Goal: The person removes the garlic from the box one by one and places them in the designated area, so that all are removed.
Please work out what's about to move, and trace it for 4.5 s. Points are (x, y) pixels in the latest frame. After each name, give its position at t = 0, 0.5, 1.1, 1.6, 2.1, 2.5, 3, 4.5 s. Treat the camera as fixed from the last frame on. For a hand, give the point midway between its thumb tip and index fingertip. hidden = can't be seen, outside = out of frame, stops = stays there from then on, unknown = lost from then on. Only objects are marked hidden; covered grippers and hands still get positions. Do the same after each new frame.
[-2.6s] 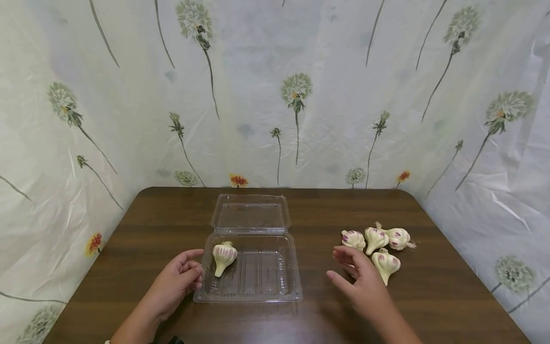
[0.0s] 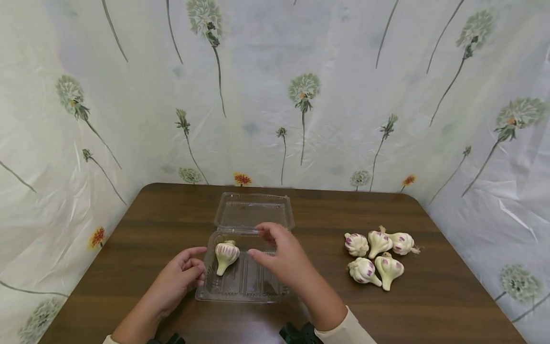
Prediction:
right hand: (263, 237) (257, 236) (247, 240) (244, 245) (244, 249) (242, 248) (234, 244) (235, 258)

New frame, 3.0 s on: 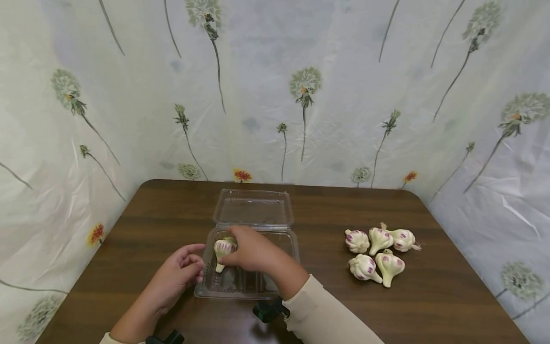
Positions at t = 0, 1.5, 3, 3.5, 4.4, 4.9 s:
purple-streaked white garlic bulb: (224, 251) (228, 262) (229, 254) (239, 250) (255, 260) (266, 269)
right hand: (234, 241) (235, 255) (235, 247) (245, 243) (262, 253) (271, 261)

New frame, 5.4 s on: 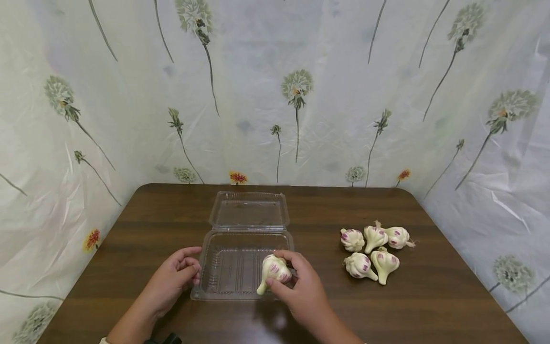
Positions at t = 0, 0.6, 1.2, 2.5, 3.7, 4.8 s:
purple-streaked white garlic bulb: (275, 270) (299, 267) (320, 265) (400, 261) (417, 271) hidden
right hand: (280, 263) (305, 260) (324, 258) (402, 250) (422, 259) unknown

